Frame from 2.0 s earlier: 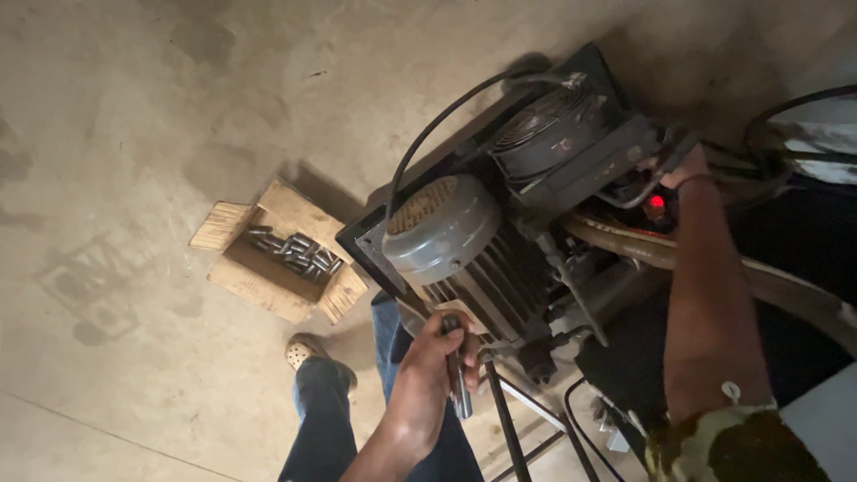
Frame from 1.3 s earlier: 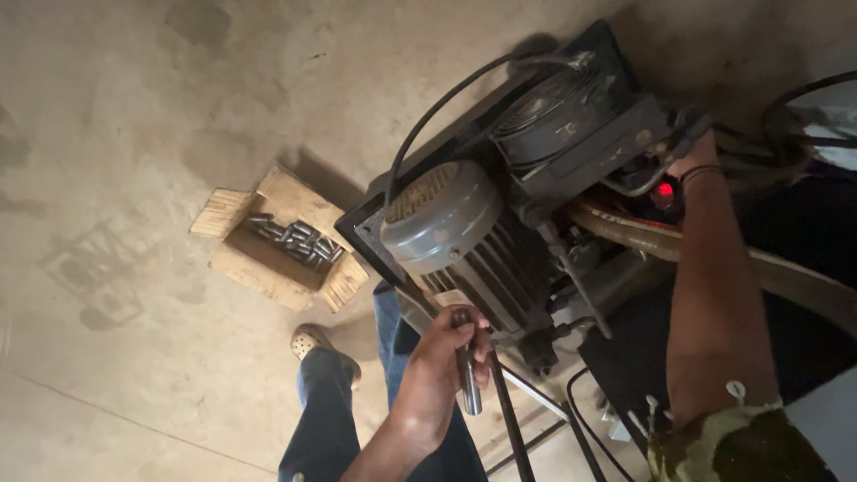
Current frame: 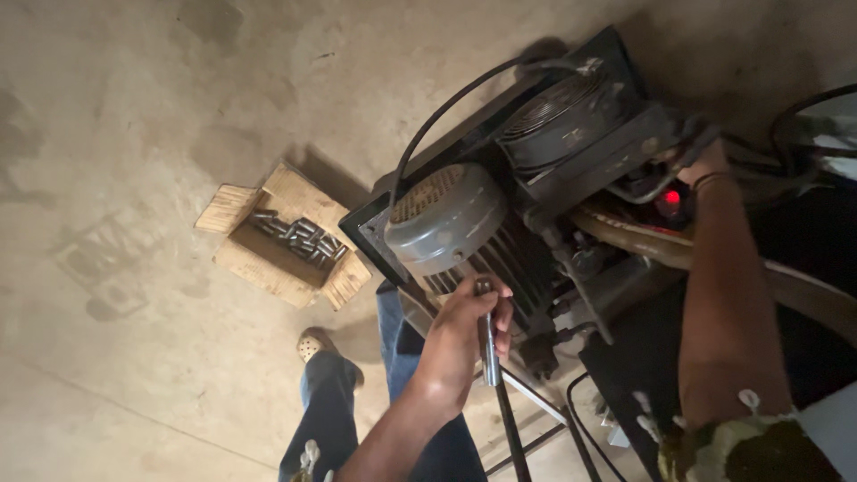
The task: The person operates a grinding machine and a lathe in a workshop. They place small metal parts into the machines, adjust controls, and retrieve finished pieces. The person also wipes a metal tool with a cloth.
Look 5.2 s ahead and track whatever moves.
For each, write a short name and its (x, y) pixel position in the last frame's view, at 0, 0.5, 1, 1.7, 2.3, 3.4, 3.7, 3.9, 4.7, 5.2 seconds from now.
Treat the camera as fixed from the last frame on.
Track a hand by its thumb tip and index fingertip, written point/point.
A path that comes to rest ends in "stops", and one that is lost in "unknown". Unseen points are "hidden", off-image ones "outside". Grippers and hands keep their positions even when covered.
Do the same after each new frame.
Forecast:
steel cylindrical gauge rod: (487, 335) (457, 331) (406, 394) outside outside outside outside outside outside outside
small red-handled key: hidden hidden (796, 156) outside outside outside outside outside outside outside
left hand: (490, 299)/(503, 299) (457, 291)/(475, 290) (398, 343)/(423, 340) outside outside outside outside outside outside outside
right hand: (654, 143)/(666, 122) (648, 141)/(656, 115) (757, 141)/(779, 144) outside outside outside outside outside outside outside

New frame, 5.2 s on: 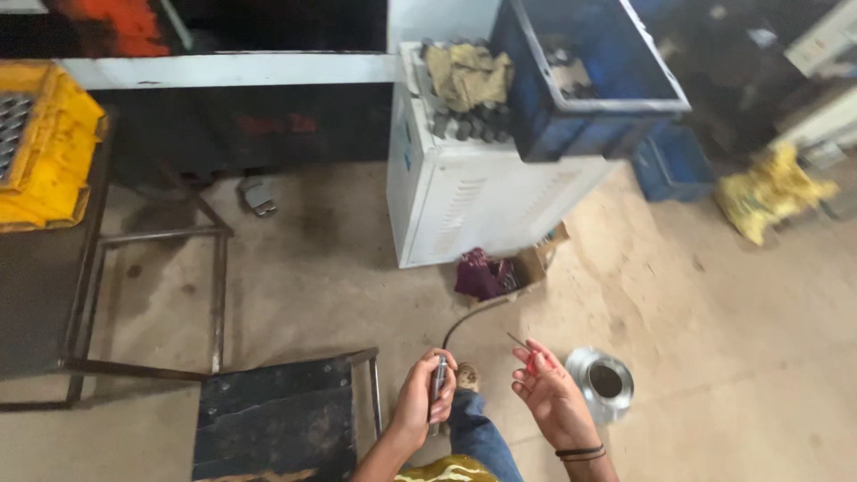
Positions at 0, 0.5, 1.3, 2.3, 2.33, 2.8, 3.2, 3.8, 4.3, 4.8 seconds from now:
steel cylindrical gauge rod: (438, 388) (465, 254) (330, 109) outside outside outside outside hidden hidden hidden
small red-handled key: (533, 356) (520, 200) hidden hidden hidden hidden hidden hidden hidden hidden
left hand: (435, 352)/(452, 361) (459, 226)/(463, 242) (335, 89)/(335, 103) outside outside outside outside outside outside outside
right hand: (542, 356)/(528, 341) (519, 200)/(507, 198) (432, 127)/(449, 120) outside outside outside outside outside outside outside

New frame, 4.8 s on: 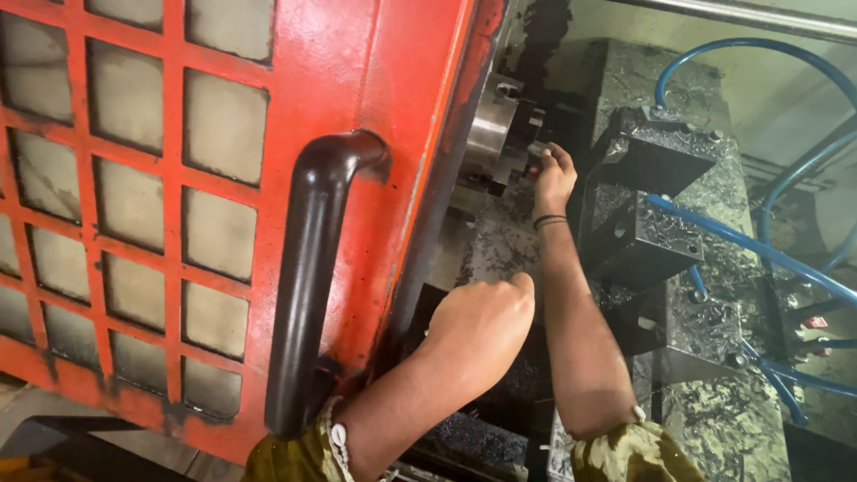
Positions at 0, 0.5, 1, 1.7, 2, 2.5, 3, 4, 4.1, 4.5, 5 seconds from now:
steel cylindrical gauge rod: hidden hidden hidden hidden hidden hidden (231, 479) hidden hidden hidden outside
red sliding lathe door: (208, 221) (208, 221) (208, 221) (208, 221) (208, 221) (208, 221) (208, 221) (380, 333) (402, 333) (550, 309) (803, 397)
left hand: (507, 311)/(507, 303) (509, 313)/(508, 303) (515, 312)/(513, 307) (519, 318)/(518, 312) (522, 322)/(521, 314) (525, 292)/(513, 288) (283, 433)/(256, 432) (440, 363)/(439, 362) (481, 361)/(477, 362) (589, 410)/(572, 406) outside
right hand: (547, 152)/(548, 144) (542, 146)/(537, 146) (541, 146)/(540, 140) (542, 139)/(534, 163) (542, 137)/(540, 168) (527, 187)/(523, 187) outside outside outside unknown

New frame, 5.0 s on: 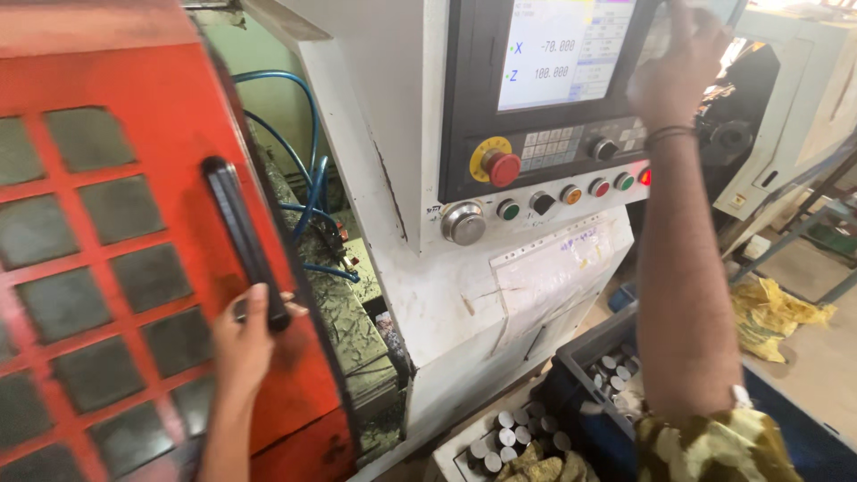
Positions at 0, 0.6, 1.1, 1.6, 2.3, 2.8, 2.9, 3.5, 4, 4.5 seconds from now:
steel cylindrical gauge rod: (241, 311) (332, 278) (334, 277) (333, 279) (334, 279) (322, 301) (317, 344) outside outside outside
red sliding lathe door: (141, 268) (152, 285) (150, 304) (150, 304) (150, 304) (150, 304) (150, 304) (150, 304) (150, 304) hidden
left hand: (259, 288)/(282, 298) (351, 258)/(365, 272) (352, 256)/(366, 272) (351, 257)/(365, 274) (352, 257)/(366, 277) (336, 277)/(340, 278) (329, 318)/(337, 315) outside outside outside
right hand: (665, 65)/outside (525, 217)/(518, 207) (512, 246)/(506, 214) (517, 232)/(514, 213) (505, 256)/(500, 241) (497, 400)/(483, 377) (489, 445)/(480, 423) outside outside outside

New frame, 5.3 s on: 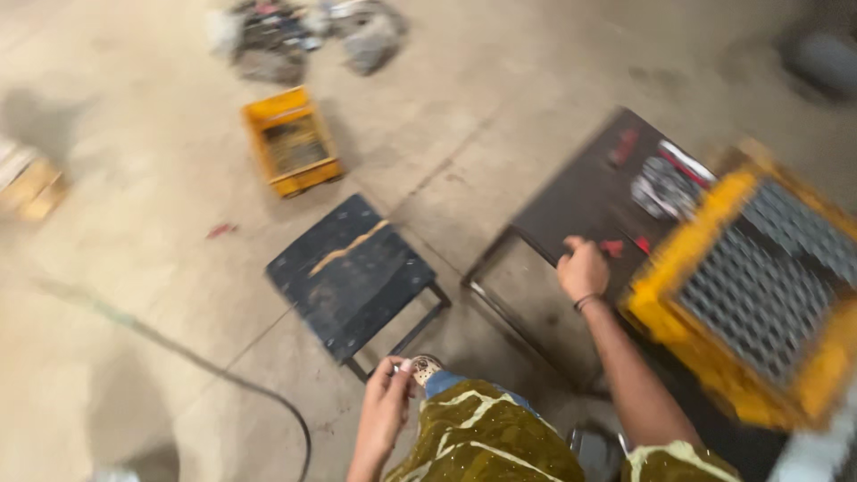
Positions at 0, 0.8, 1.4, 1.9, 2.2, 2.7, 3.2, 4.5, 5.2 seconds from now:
steel cylindrical gauge rod: (398, 368) outside outside outside outside outside outside hidden hidden
left hand: (406, 364)/(414, 374) outside outside outside outside outside outside unknown
right hand: (566, 253)/(568, 240) outside outside outside outside outside outside unknown

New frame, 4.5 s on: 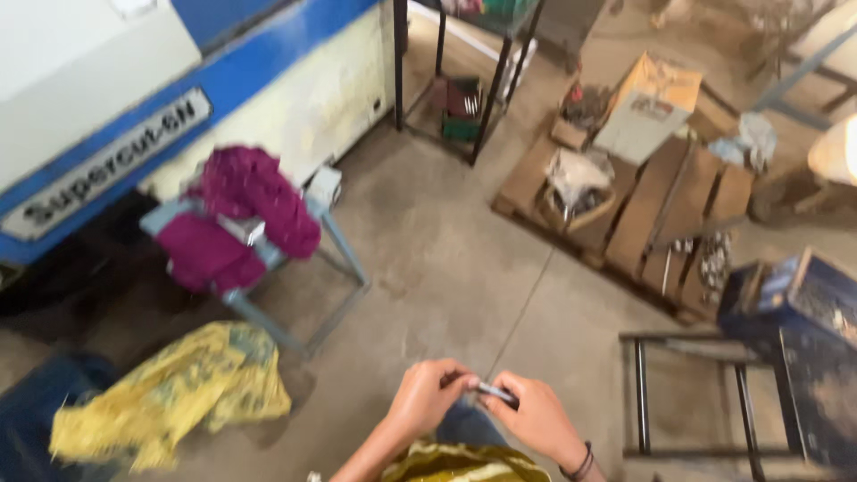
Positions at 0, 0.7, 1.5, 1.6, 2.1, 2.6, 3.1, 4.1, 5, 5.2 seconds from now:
steel cylindrical gauge rod: (495, 392) (485, 137) (476, 13) outside outside (479, 32) hidden hidden outside outside
small steel ring: hidden (467, 109) outside outside outside outside outside outside outside outside
blue sliding lathe door: (228, 16) (228, 16) (228, 16) (228, 16) (228, 16) (228, 16) (228, 16) (228, 16) outside outside
left hand: (471, 379)/(468, 378) (470, 112)/(469, 112) outside outside outside outside outside outside outside outside
right hand: (483, 397)/(497, 396) (478, 115)/(489, 122) outside outside outside (482, 12)/(482, 10) outside outside outside outside

